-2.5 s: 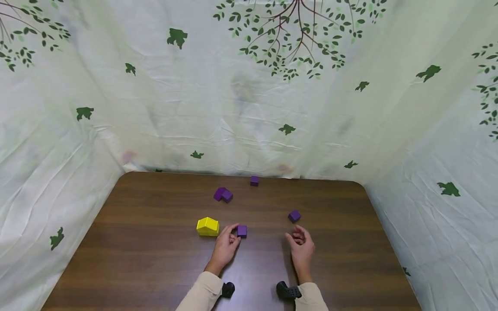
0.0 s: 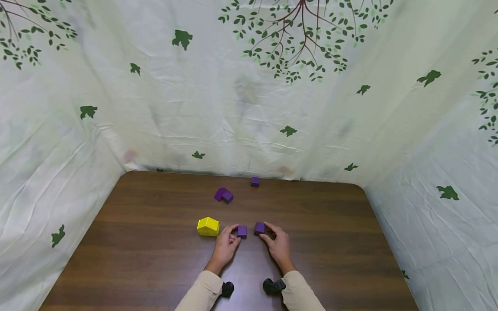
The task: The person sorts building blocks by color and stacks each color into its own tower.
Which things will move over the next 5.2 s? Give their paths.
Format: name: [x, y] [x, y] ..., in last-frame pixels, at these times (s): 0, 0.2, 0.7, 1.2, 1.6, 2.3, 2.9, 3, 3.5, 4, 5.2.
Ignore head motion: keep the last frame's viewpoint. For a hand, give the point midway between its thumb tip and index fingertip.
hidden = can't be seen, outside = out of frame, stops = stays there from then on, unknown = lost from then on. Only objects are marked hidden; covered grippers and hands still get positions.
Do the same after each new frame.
purple cube: [260, 228] [256, 229] [252, 231] stops
purple cube: [227, 197] [227, 197] [227, 197] [227, 197] [227, 197] [227, 197] [227, 197] [227, 197] [227, 198] [232, 201] [238, 211]
right hand: [255, 228] [251, 229] [247, 230] [246, 230] [248, 231] [256, 216] [230, 195] [226, 195] [220, 197] [224, 201] [230, 212]

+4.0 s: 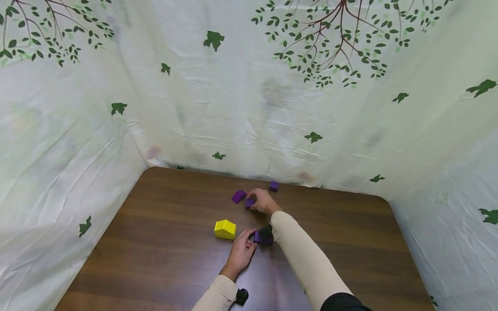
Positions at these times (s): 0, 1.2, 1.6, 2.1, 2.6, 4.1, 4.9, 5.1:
purple cube: [250, 204] [256, 215] [259, 223] [260, 230] stops
right hand: [242, 203] [249, 215] [251, 223] [252, 230] [254, 233] [270, 186] stops

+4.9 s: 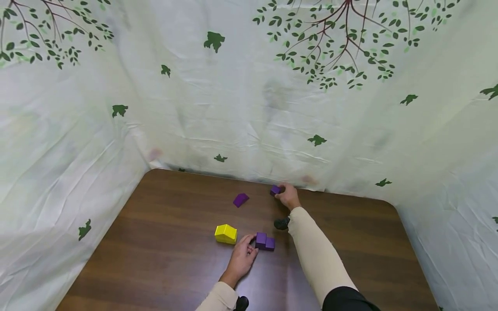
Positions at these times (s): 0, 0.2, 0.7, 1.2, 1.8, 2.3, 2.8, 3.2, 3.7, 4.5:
purple cube: [275, 191] [275, 191] [275, 198] [279, 215] [274, 236] [273, 240] stops
right hand: [270, 191] [269, 192] [270, 198] [272, 215] [269, 235] [268, 240] [268, 240] [275, 236] [265, 202] [236, 200]

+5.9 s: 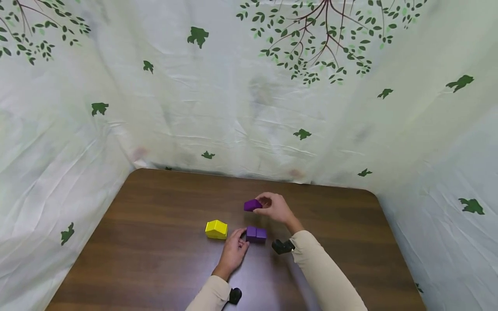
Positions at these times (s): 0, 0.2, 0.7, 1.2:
purple triangular roof block: [252, 205] [255, 212] [257, 225] [257, 228]
right hand: [247, 206] [251, 212] [251, 224] [250, 228]

